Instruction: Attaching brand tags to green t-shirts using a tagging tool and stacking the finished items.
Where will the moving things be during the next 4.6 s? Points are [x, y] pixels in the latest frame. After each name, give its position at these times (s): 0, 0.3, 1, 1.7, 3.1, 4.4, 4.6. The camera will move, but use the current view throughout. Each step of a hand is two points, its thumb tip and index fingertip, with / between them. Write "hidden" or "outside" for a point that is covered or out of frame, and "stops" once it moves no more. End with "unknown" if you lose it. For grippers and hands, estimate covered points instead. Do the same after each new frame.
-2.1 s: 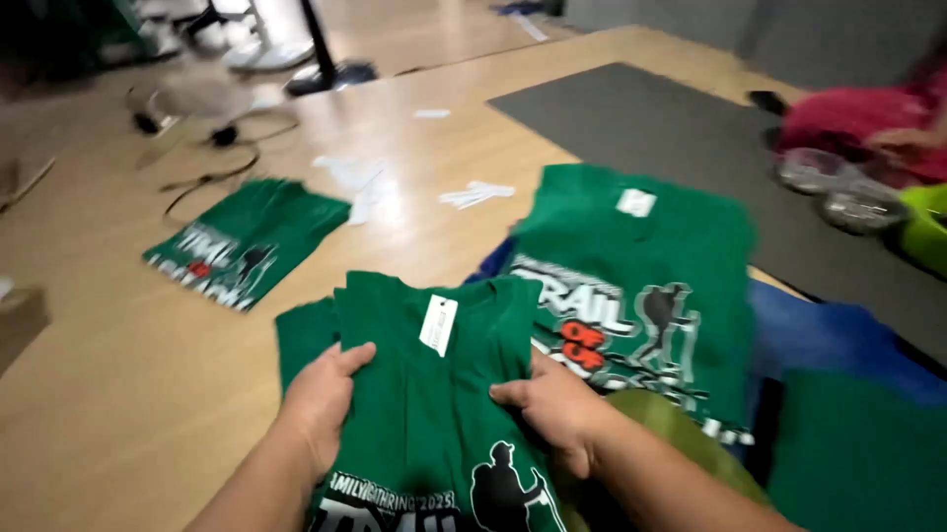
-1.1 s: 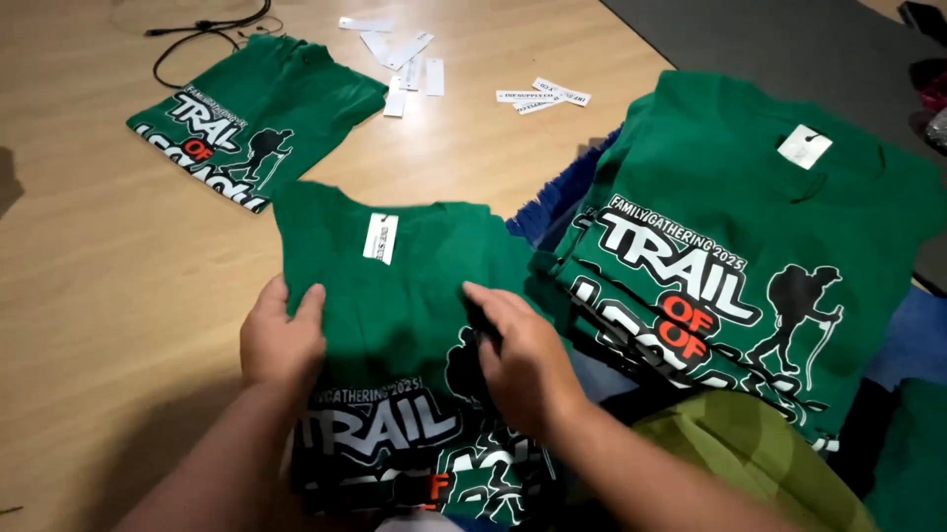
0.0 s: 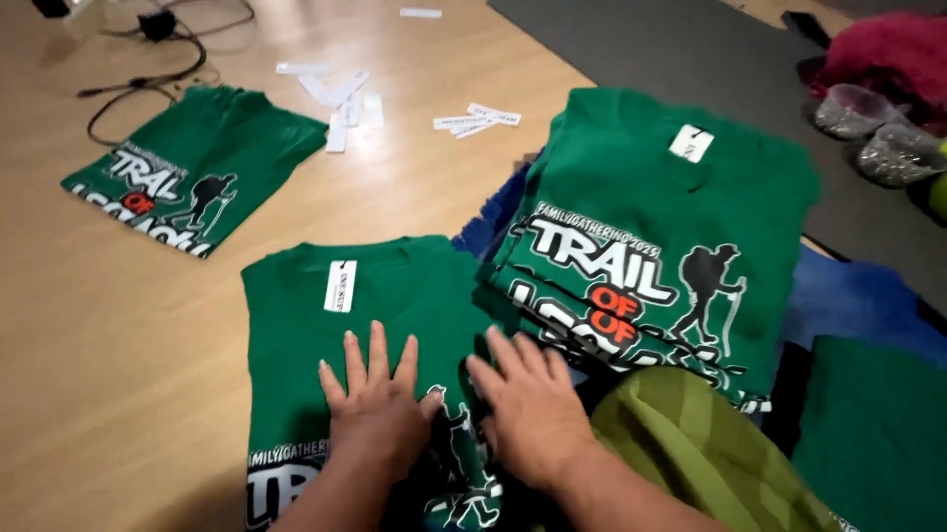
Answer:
left hand: [438, 396]/[405, 339] [608, 345]/[604, 290] outside outside outside outside outside
right hand: [493, 425]/[476, 357] [612, 353]/[623, 308] outside outside outside outside outside

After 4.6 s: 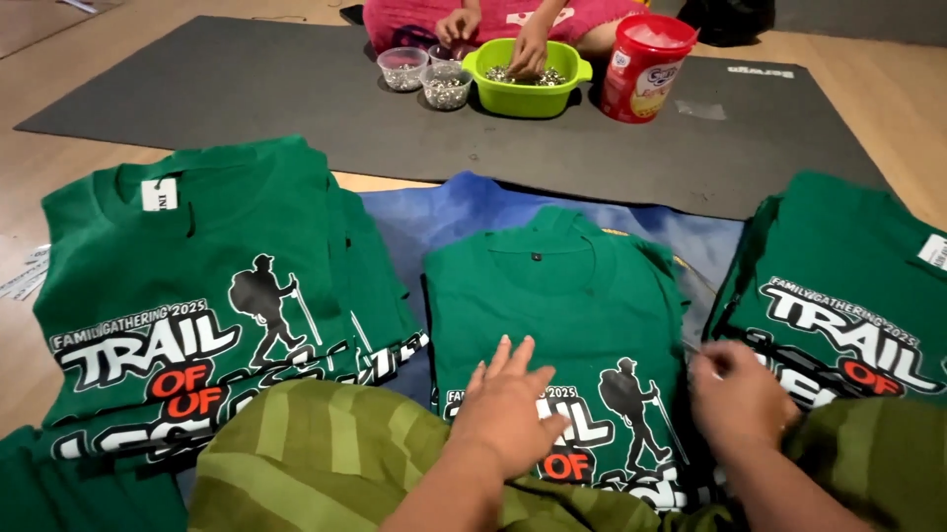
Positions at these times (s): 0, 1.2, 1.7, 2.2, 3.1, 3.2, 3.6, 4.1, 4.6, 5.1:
white brand tag with black string: [695, 353] [576, 326] [638, 306] [666, 342] [672, 350] [671, 350] [674, 346] [674, 349] hidden hidden
left hand: [558, 422]/[545, 372] [526, 381]/[533, 386] [530, 392]/[533, 394] [526, 388]/[533, 394] [526, 501]/[527, 469] [526, 499]/[523, 470] [551, 468]/[544, 453] [556, 463]/[555, 459] [592, 392]/[561, 378] [578, 411]/[566, 412]
right hand: [703, 360]/[705, 360] [604, 334]/[608, 325] [650, 319]/[655, 315] [544, 399]/[509, 354] [568, 372]/[568, 374] [572, 375]/[571, 377] [578, 370]/[577, 374] [580, 372]/[579, 376] [612, 334]/[610, 340] [618, 324]/[614, 330]

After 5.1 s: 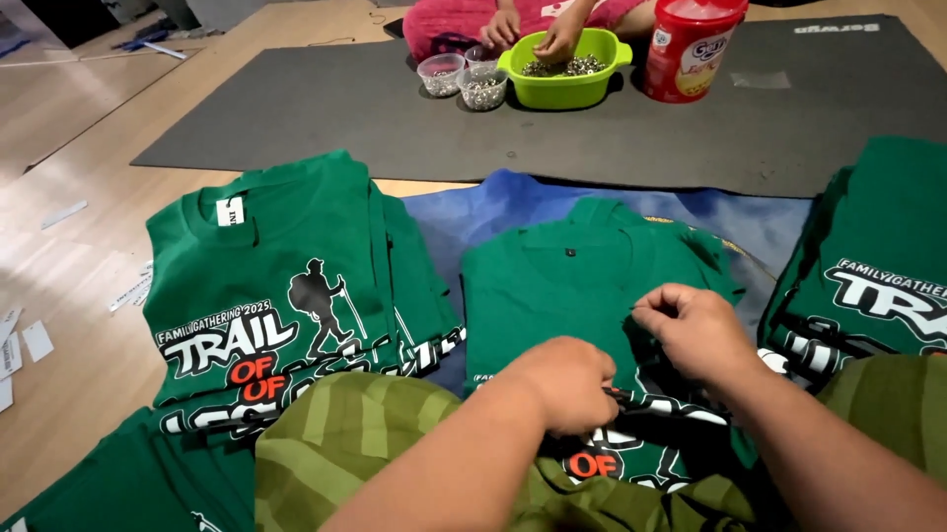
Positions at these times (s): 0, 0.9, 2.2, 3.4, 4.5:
green printed t-shirt: [599, 369] [599, 416] stops
left hand: [600, 406]/[589, 407] [562, 311]/[562, 317] [568, 327]/[570, 309] [584, 330]/[569, 313] [588, 332]/[558, 321]
right hand: [647, 316]/[644, 323] [601, 322]/[595, 319] [600, 339]/[596, 335] [604, 339]/[597, 334] [609, 334]/[614, 336]

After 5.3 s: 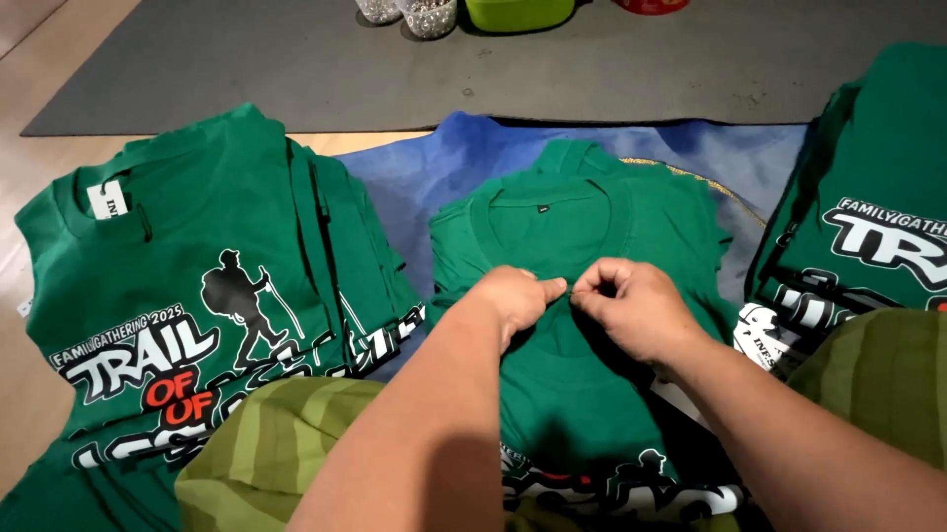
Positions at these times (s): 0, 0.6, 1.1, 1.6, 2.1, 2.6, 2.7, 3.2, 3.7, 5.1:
white brand tag with black string: [673, 396] [674, 397] [674, 396] [673, 394] [668, 392] [668, 394] [668, 395] [675, 394] [671, 396] [622, 339]
left hand: [563, 300]/[554, 297] [563, 302]/[545, 311] [560, 288]/[537, 298] [557, 290]/[544, 305] [561, 287]/[543, 300] [552, 284]/[552, 289] [554, 295]/[553, 298] [550, 279]/[551, 290] [557, 293]/[553, 295] [497, 335]/[482, 291]
right hand: [584, 306]/[582, 306] [584, 307]/[581, 305] [574, 303]/[573, 300] [567, 309]/[569, 290] [567, 308]/[570, 300] [575, 295]/[577, 296] [579, 296]/[576, 296] [573, 297]/[573, 294] [571, 293]/[577, 299] [615, 307]/[605, 268]

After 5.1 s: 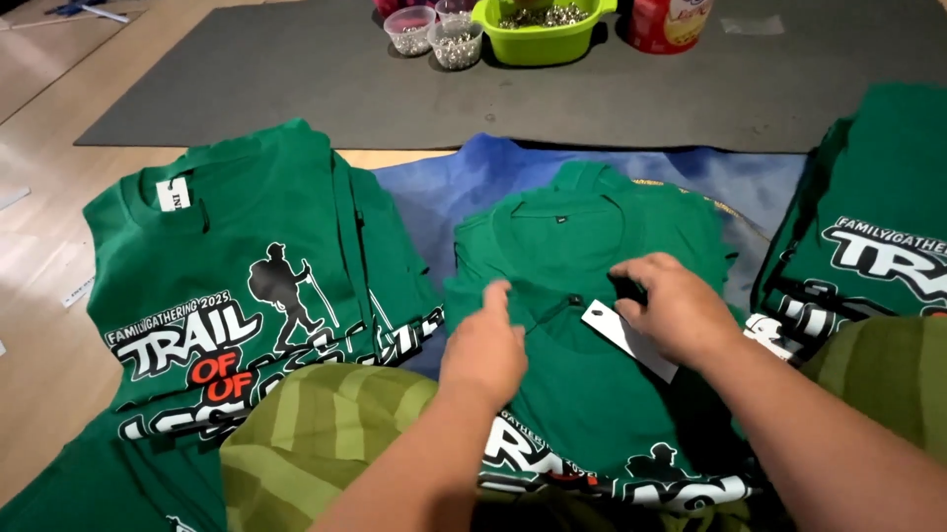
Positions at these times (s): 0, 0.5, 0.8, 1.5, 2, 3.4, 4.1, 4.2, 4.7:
white brand tag with black string: [629, 340] [629, 340] [632, 343] [586, 348] [594, 346] [585, 312] [588, 322] [578, 321] [552, 319]
left hand: [515, 332]/[501, 292] [484, 298]/[475, 279] [535, 342]/[528, 347] [547, 372]/[541, 379] [559, 376]/[556, 379] [542, 350]/[541, 350] [539, 345]/[534, 347] stops
right hand: [626, 311]/[616, 275] [636, 292]/[634, 267] [607, 314]/[620, 298] [594, 334]/[589, 338] [589, 327]/[583, 333] [597, 310]/[603, 309] [599, 326]/[605, 293] [582, 320]/[584, 297] [570, 353]/[564, 350]

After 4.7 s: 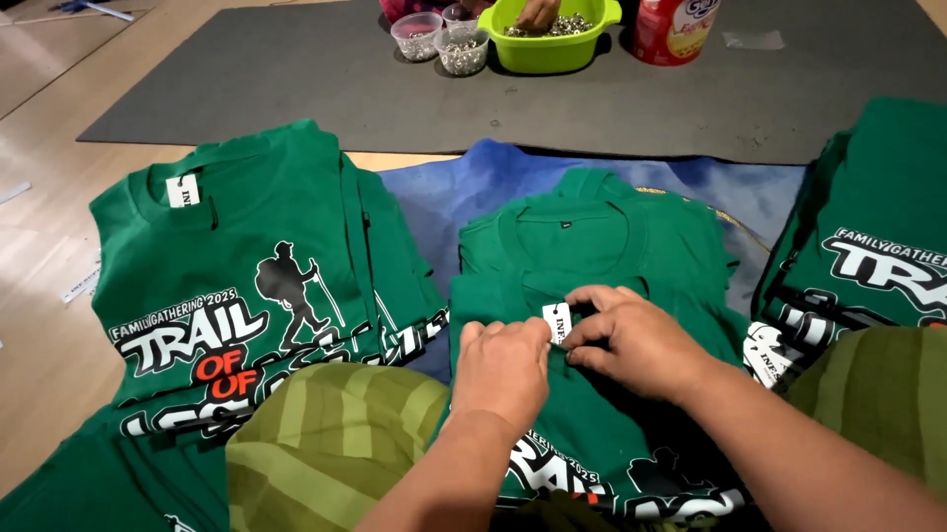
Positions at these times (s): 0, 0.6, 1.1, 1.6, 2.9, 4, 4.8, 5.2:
green printed t-shirt: [596, 409] [596, 410] [597, 410] [596, 408] [591, 390] [572, 382] [541, 380] [297, 448]
white brand tag with black string: [558, 322] [572, 325] [572, 325] [572, 325] [563, 305] [516, 269] [475, 267] [199, 316]
left hand: [542, 345]/[538, 353] [535, 345]/[535, 349] [542, 344]/[539, 349] [548, 338]/[544, 340] [505, 305]/[492, 270] [512, 343]/[477, 329] [433, 329]/[422, 298] [176, 416]/[197, 371]
right hand: [574, 356]/[568, 353] [665, 355]/[674, 359] [622, 348]/[648, 353] [611, 366]/[618, 373] [672, 282]/[671, 271] [634, 354]/[644, 348] [584, 317]/[573, 313] [334, 369]/[326, 332]

